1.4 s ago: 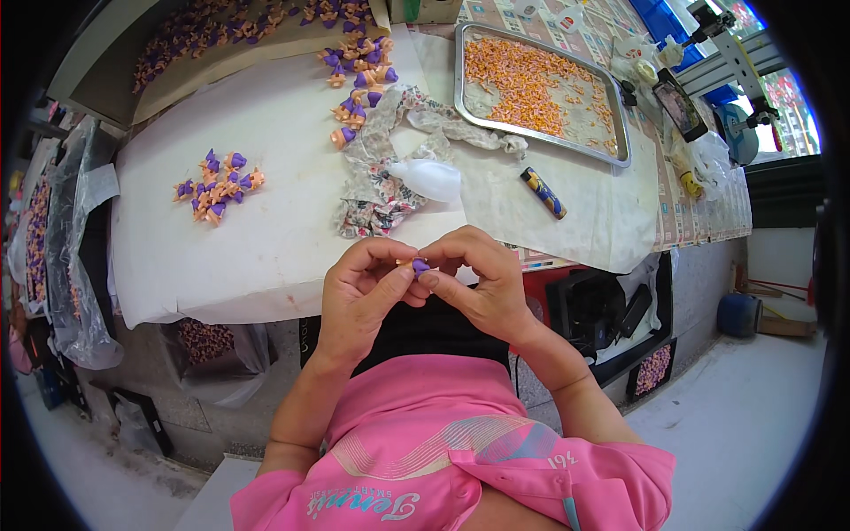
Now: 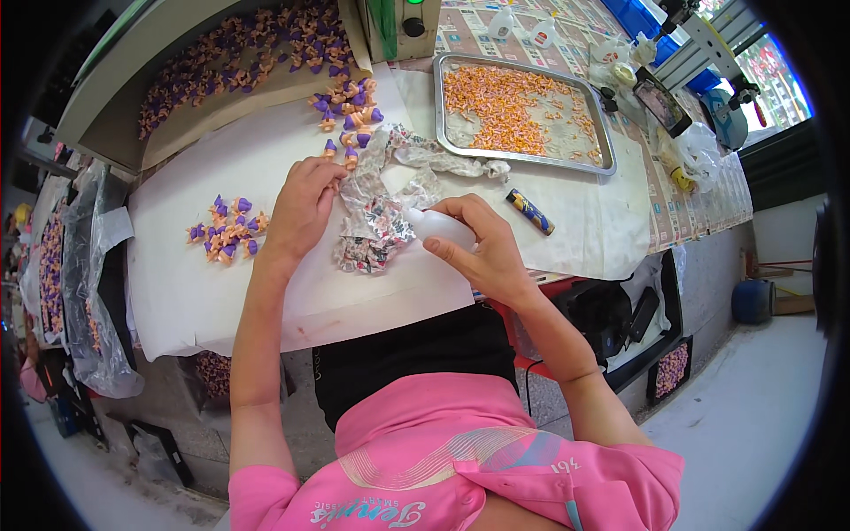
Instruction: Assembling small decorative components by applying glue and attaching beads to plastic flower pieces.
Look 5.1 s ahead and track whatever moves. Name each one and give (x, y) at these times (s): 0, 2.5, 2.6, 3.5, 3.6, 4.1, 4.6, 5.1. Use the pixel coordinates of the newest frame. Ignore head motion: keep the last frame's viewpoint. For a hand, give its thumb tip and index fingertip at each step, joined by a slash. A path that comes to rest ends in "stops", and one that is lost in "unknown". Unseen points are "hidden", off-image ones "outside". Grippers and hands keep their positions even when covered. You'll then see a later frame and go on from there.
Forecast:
white plastic glue bottle: (444, 231) (435, 223) (421, 221) (423, 209) stops
purple and peach plastic flower piece: (349, 158) (389, 267) (400, 268) (401, 271) (392, 268) (379, 272) (377, 277) (373, 284)
tiny orange bead: hidden hidden hidden hidden (463, 139) (394, 269) (386, 275) (382, 277)
left hand: (328, 189)/(342, 175) (390, 271)/(389, 257) (399, 275)/(398, 260) (400, 276)/(398, 260) (393, 273)/(392, 258) (379, 274)/(381, 262) (378, 281)/(379, 265) (375, 284)/(378, 269)
right hand: (429, 244)/(439, 214) (432, 234)/(444, 212) (433, 224)/(441, 203) (486, 115)/(487, 109) (472, 139)/(472, 136) (399, 269)/(402, 262) (392, 275)/(396, 269) (388, 279)/(394, 271)

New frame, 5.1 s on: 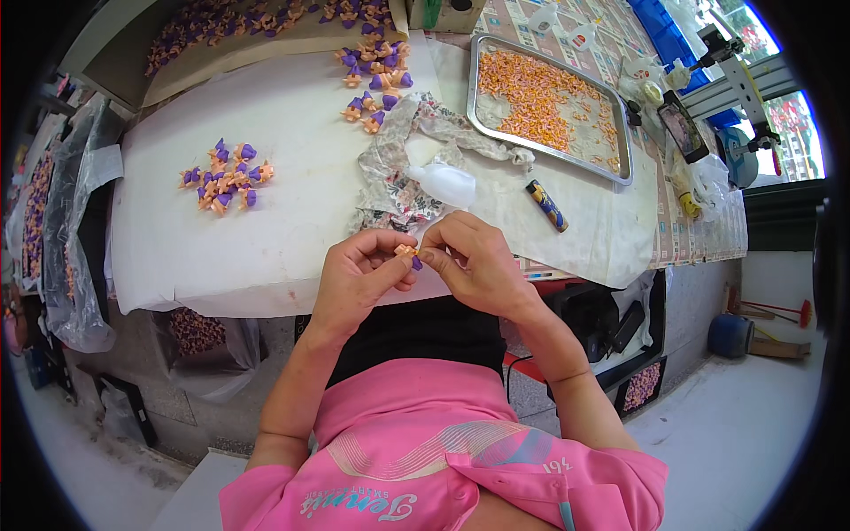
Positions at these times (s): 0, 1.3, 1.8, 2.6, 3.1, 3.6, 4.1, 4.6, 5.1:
white plastic glue bottle: (446, 185) (446, 185) (446, 185) (456, 186) (481, 204) (515, 261) (491, 265) (492, 267) (499, 262)
purple and peach plastic flower piece: (409, 256) (417, 276) (384, 246) hidden hidden hidden hidden hidden hidden
purple and peach plastic flower piece: (352, 110) (352, 110) (352, 110) (352, 110) (350, 133) (400, 240) (407, 246) stops
left hand: (407, 257)/(411, 240) (415, 281)/(421, 263) (392, 260)/(387, 242) (362, 136)/(370, 109) (386, 125)/(392, 108) (413, 248)/(416, 226) (419, 254)/(419, 234) stops
right hand: (424, 253)/(432, 246) (432, 280)/(435, 270) (439, 260)/(436, 248) (481, 195)/(492, 161) (500, 214)/(515, 184) (502, 283)/(530, 241) (481, 282)/(503, 247) (481, 282)/(503, 248) (488, 277)/(510, 244)

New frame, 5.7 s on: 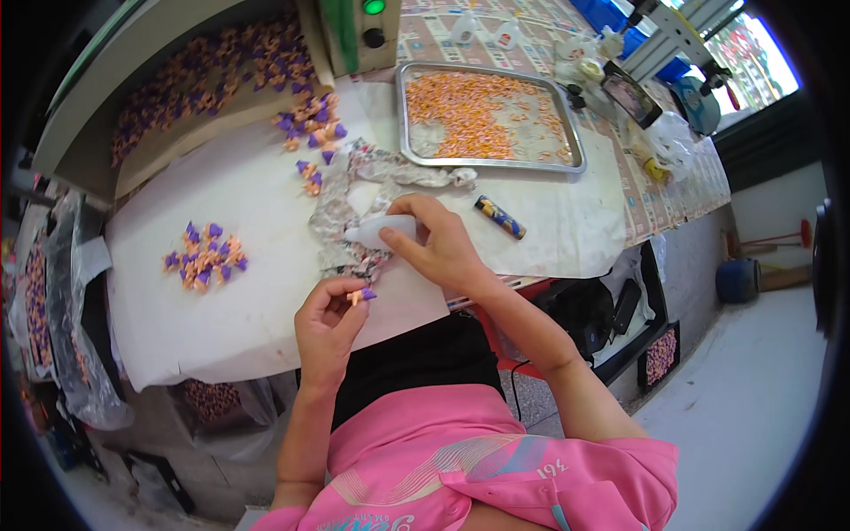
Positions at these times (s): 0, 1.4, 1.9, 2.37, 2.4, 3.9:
purple and peach plastic flower piece: (361, 295) (356, 291) (359, 296) (364, 299) (364, 299) (308, 282)
left hand: (365, 303)/(361, 282) (352, 303)/(348, 285) (356, 306)/(353, 290) (358, 309)/(355, 291) (358, 309)/(356, 292) (300, 292)/(297, 278)
right hand: (390, 231)/(398, 213) (367, 297)/(362, 285) (365, 303)/(370, 291) (366, 302)/(376, 292) (366, 303)/(377, 293) (372, 296)/(370, 283)

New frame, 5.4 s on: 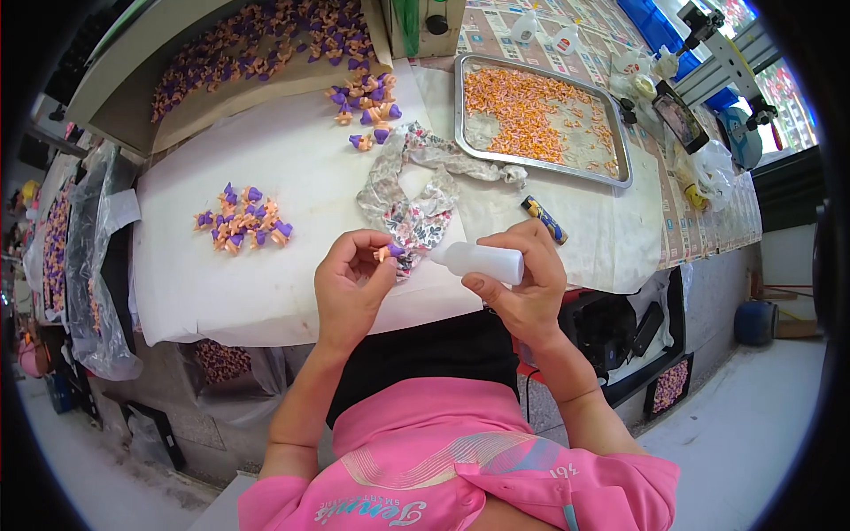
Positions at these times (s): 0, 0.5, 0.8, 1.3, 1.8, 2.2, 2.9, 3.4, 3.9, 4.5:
white plastic glue bottle: (481, 262) (467, 270) (465, 270) (470, 269) (479, 244) (447, 224) (451, 219) stops
purple and peach plastic flower piece: (389, 251) (394, 262) (394, 262) (396, 265) (399, 265) (412, 270) (420, 276) (438, 283) (446, 279) (433, 294)
tiny orange bead: hidden hidden hidden hidden hidden hidden hidden hidden (501, 248) (444, 292)
left hand: (392, 260)/(387, 239) (397, 268)/(394, 250) (397, 268)/(394, 250) (399, 271)/(396, 252) (401, 271)/(397, 254) (418, 277)/(416, 259) (424, 284)/(423, 264) (450, 291)/(449, 273) (457, 282)/(453, 265) (436, 298)/(438, 282)
right hand: (461, 282)/(483, 246) (445, 291)/(467, 254) (445, 289)/(464, 253) (451, 286)/(469, 254) (470, 259)/(485, 233) (478, 221)/(484, 205) (500, 117)/(499, 111) (526, 123)/(518, 117) (507, 254)/(501, 249) (451, 293)/(449, 286)

